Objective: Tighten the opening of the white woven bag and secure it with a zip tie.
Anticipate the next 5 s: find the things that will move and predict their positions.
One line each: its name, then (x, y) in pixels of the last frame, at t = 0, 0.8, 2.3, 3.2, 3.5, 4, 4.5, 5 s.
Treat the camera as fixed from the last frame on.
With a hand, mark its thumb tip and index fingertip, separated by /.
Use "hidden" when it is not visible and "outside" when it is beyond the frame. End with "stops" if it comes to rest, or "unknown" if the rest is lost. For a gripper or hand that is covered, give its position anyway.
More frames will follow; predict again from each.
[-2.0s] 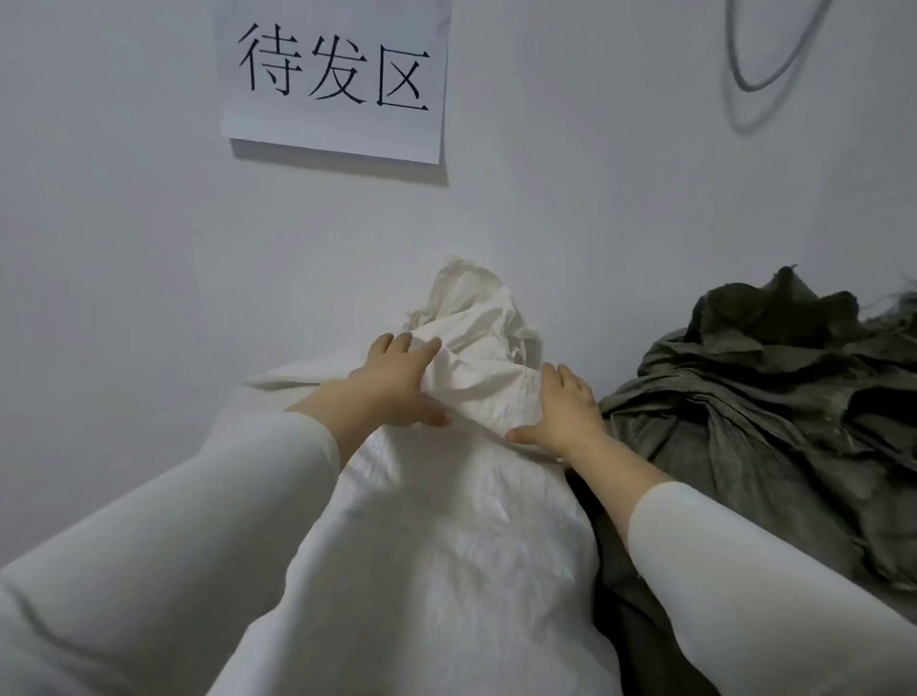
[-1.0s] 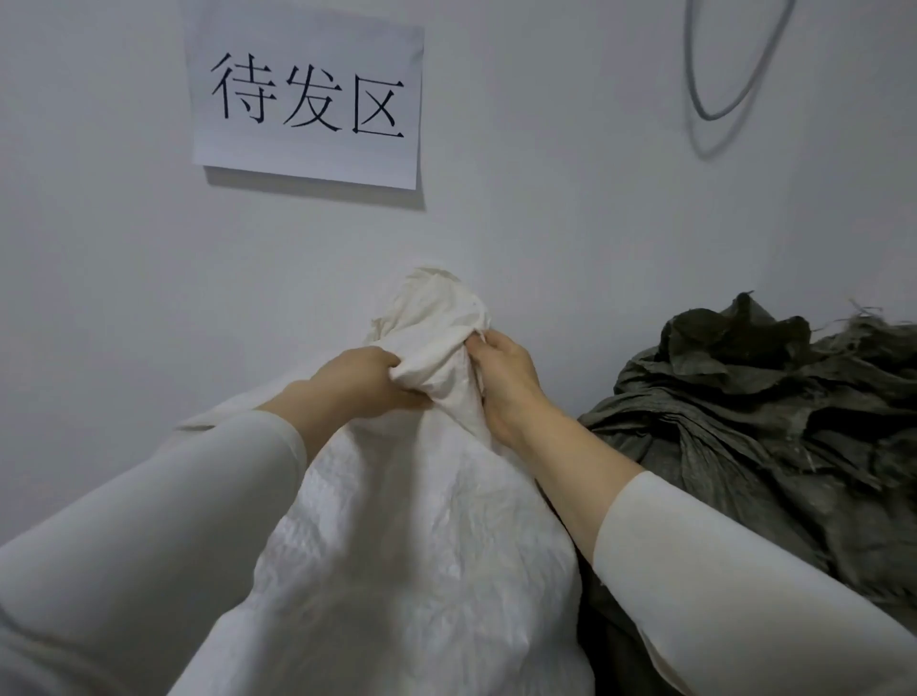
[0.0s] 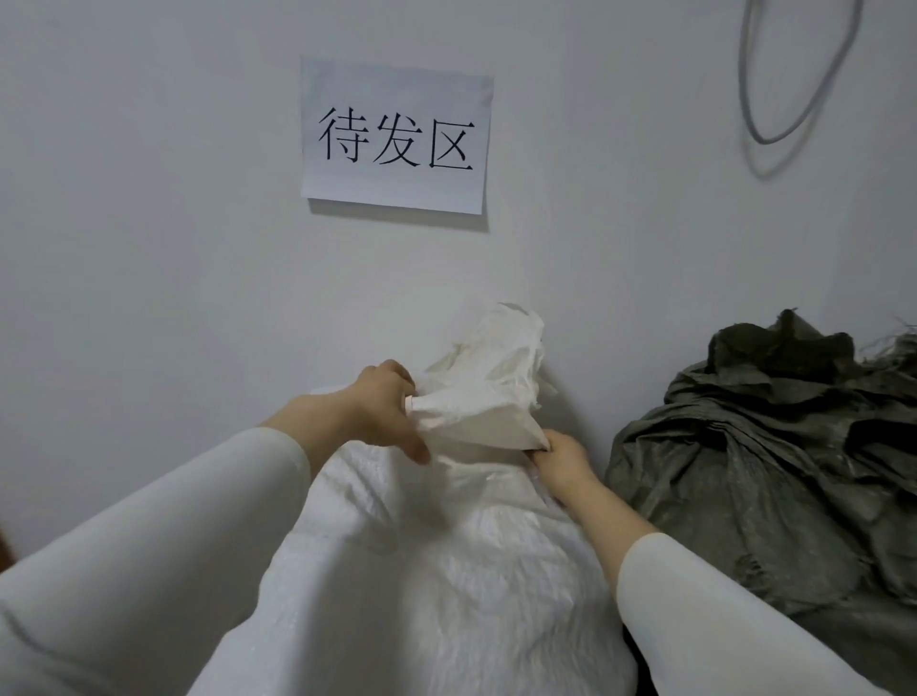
white woven bag: (437, 552) (410, 492) hidden hidden hidden hidden hidden hidden
left hand: (433, 457)/(421, 420) (396, 553)/(363, 377) unknown
right hand: (528, 444)/(518, 450) (500, 324)/(498, 315) unknown

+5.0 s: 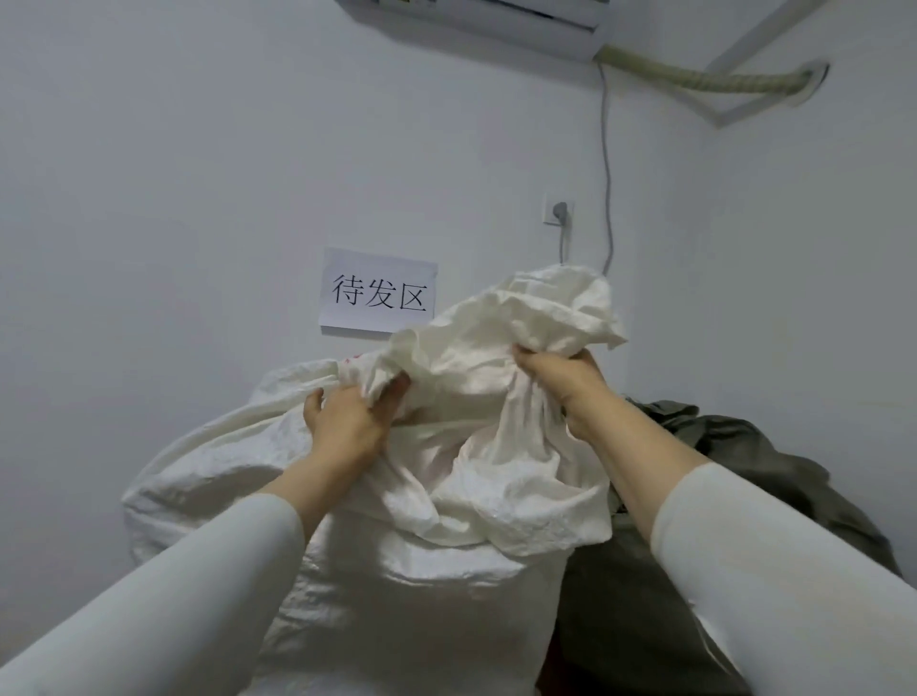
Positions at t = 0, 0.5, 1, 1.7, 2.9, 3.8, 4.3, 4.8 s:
white woven bag: (415, 517) (398, 501) (405, 483) (417, 450) (435, 422) (433, 430) (378, 499) (374, 563)
left hand: (408, 372)/(400, 396) (371, 323)/(368, 357) (418, 339)/(415, 364) (450, 398)/(376, 316) (444, 331)/(431, 336) (448, 351)/(443, 350) (359, 396)/(299, 400) (291, 490)/(247, 515)
right hand: (509, 346)/(525, 338) (423, 442)/(419, 422) (425, 369)/(434, 358) (429, 305)/(439, 305) (434, 347)/(464, 325) (415, 340)/(420, 336) (414, 393)/(447, 394) (446, 443)/(469, 424)

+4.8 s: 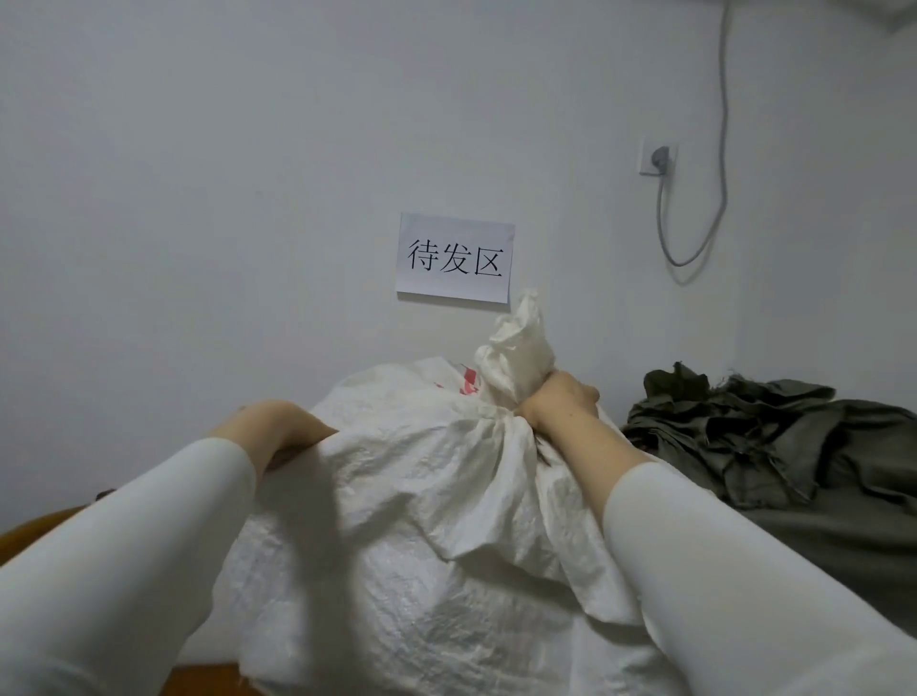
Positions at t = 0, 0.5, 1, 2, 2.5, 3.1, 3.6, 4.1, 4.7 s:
white woven bag: (437, 524) (422, 610) hidden hidden hidden outside outside outside outside
left hand: (358, 443)/(319, 463) (169, 545)/(164, 543) unknown
right hand: (517, 410)/(542, 391) (549, 362)/(547, 368) unknown

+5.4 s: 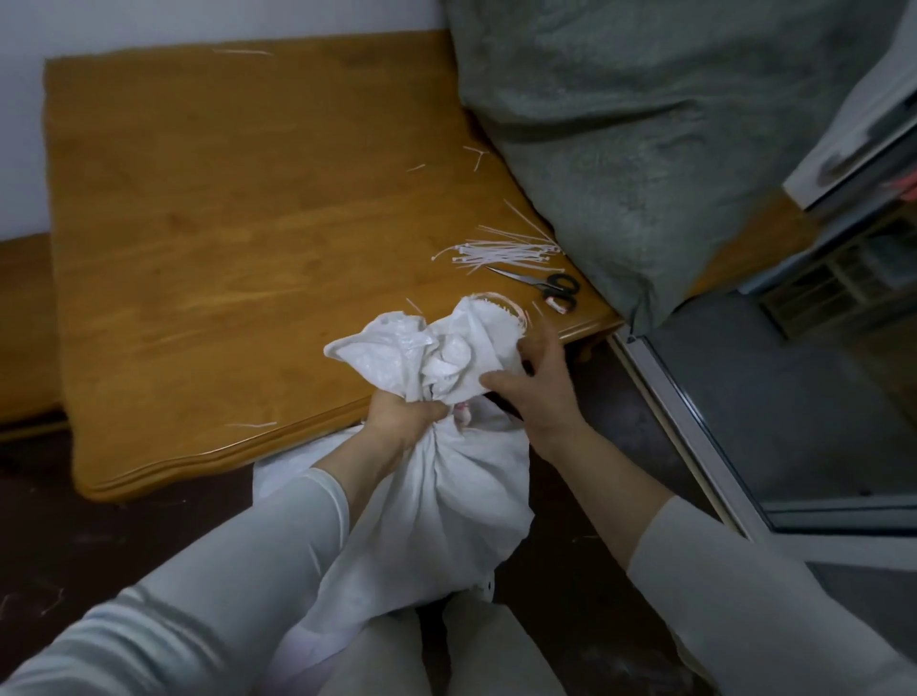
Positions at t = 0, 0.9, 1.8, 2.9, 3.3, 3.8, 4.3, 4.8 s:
white woven bag: (423, 466) (446, 480) (428, 477) (400, 477) (407, 478) (428, 490) (439, 493) (432, 499)
left hand: (452, 408)/(433, 378) (423, 394)/(419, 362) (427, 406)/(400, 394) (447, 462)/(429, 438) (463, 445)/(421, 446) unknown
right hand: (479, 375)/(518, 318) (465, 404)/(392, 383) (472, 388)/(468, 325) (410, 459)/(409, 446) (412, 488)/(407, 458) (409, 501)/(429, 429) (431, 450)/(420, 436) (463, 438)/(447, 437)

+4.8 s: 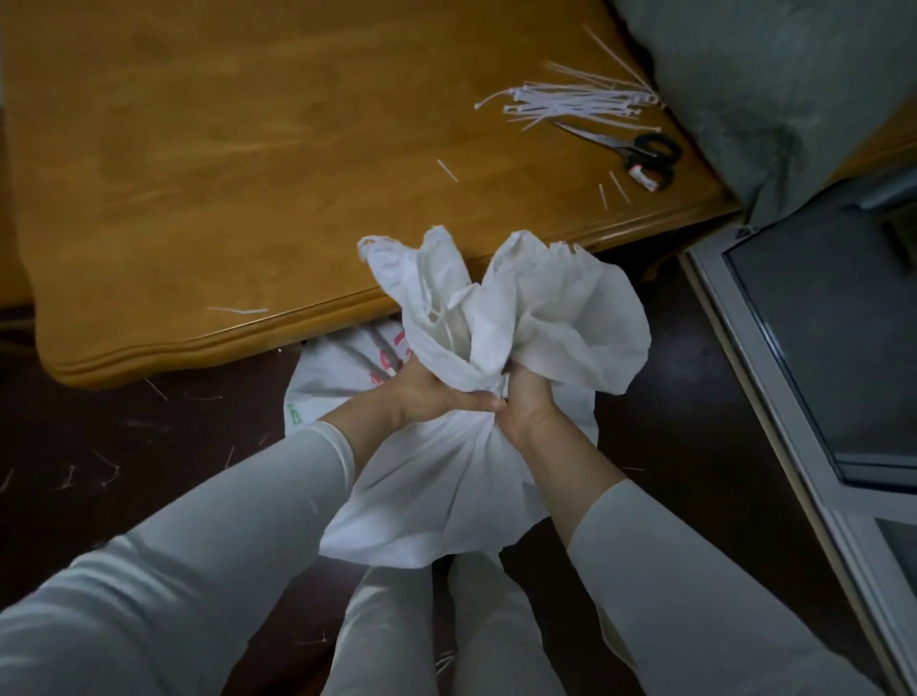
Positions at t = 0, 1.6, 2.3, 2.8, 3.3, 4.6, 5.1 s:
white woven bag: (458, 416) (441, 385) (467, 367) (468, 352) (464, 351) (462, 356) (473, 378)
white zip tie: hidden hidden hidden hidden hidden (602, 11) (576, 331)
left hand: (500, 403)/(497, 353) (491, 382)/(483, 377) (487, 328)/(446, 333) (490, 310)/(441, 308) (474, 303)/(439, 301) (491, 303)/(448, 312) (502, 336)/(461, 320)
right hand: (501, 347)/(480, 345) (437, 317)/(451, 296) (576, 188)/(553, 178) (546, 149)/(529, 137) (529, 126)/(507, 116) (611, 22)/(602, 18) (584, 329)/(569, 325)

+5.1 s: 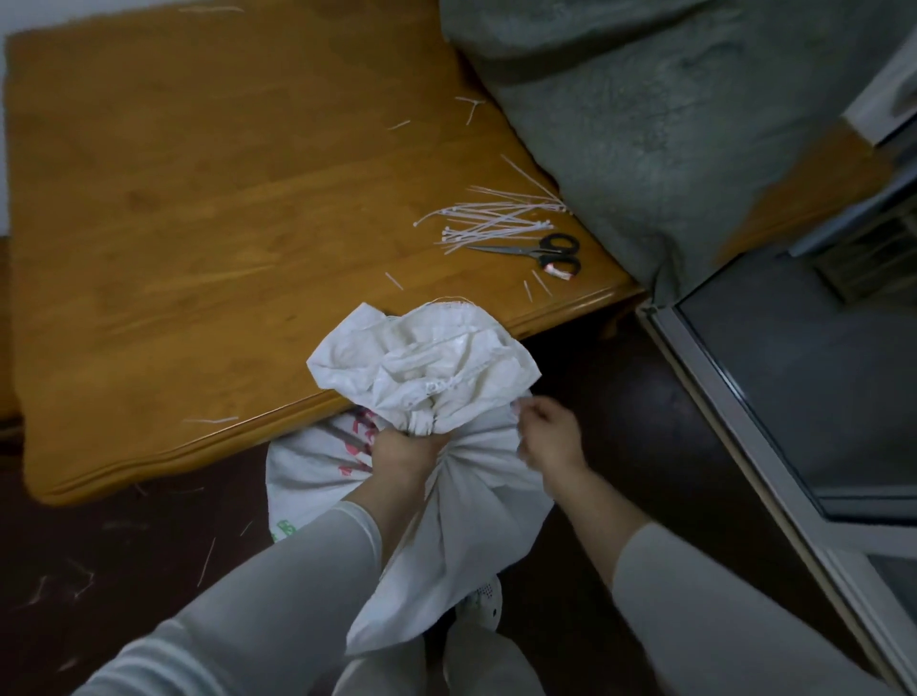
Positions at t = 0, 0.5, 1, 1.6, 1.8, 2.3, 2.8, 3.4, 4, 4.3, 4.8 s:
white woven bag: (430, 459) (419, 473) (425, 478) (440, 504) (437, 509) (446, 509) (454, 513) (438, 491) stops
white zip tie: (519, 408) (486, 429) (454, 451) (439, 491) (425, 494) (452, 483) (486, 477) (466, 444) (463, 442) (468, 447) (472, 451)
left hand: (452, 419)/(417, 406) (452, 437)/(426, 418) (450, 427)/(419, 414) (458, 456)/(443, 448) (465, 458)/(449, 445) (447, 446)/(458, 461) (482, 480)/(486, 470) (459, 452)/(461, 447) (459, 441)/(462, 447) (460, 445)/(461, 452) (467, 454)/(463, 446)
right hand: (526, 405)/(512, 403) (438, 421)/(445, 410) (457, 456)/(456, 453) (446, 506)/(447, 505) (448, 486)/(449, 497) (474, 495)/(474, 514) (488, 481)/(487, 476) (467, 448)/(470, 444) (460, 445)/(465, 453) (469, 451)/(471, 455) (474, 452)/(479, 468)

